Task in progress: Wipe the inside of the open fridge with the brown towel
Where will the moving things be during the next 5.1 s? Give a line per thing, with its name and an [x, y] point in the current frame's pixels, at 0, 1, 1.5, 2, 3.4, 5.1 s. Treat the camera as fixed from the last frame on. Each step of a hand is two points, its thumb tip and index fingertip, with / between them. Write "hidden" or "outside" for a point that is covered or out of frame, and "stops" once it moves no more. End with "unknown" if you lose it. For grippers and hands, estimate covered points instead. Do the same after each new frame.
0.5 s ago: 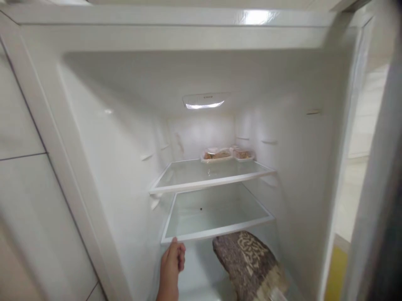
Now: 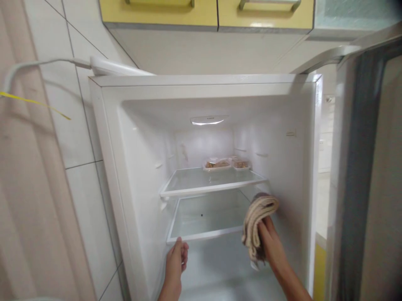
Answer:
brown patterned towel: [258, 224] [194, 222] [216, 207] [223, 209] [246, 216] hidden
right hand: [254, 223]/[249, 210] [177, 221]/[175, 213] [210, 201]/[206, 198] [208, 206]/[207, 201] [238, 214]/[233, 208] unknown

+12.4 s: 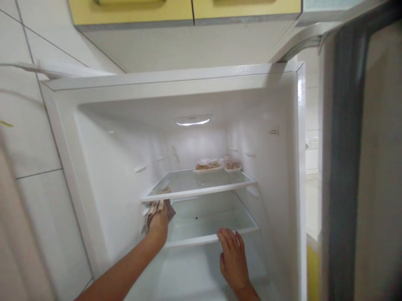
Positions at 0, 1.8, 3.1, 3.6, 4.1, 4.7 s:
brown patterned towel: hidden hidden [167, 189] [174, 187] [180, 186] [209, 184]

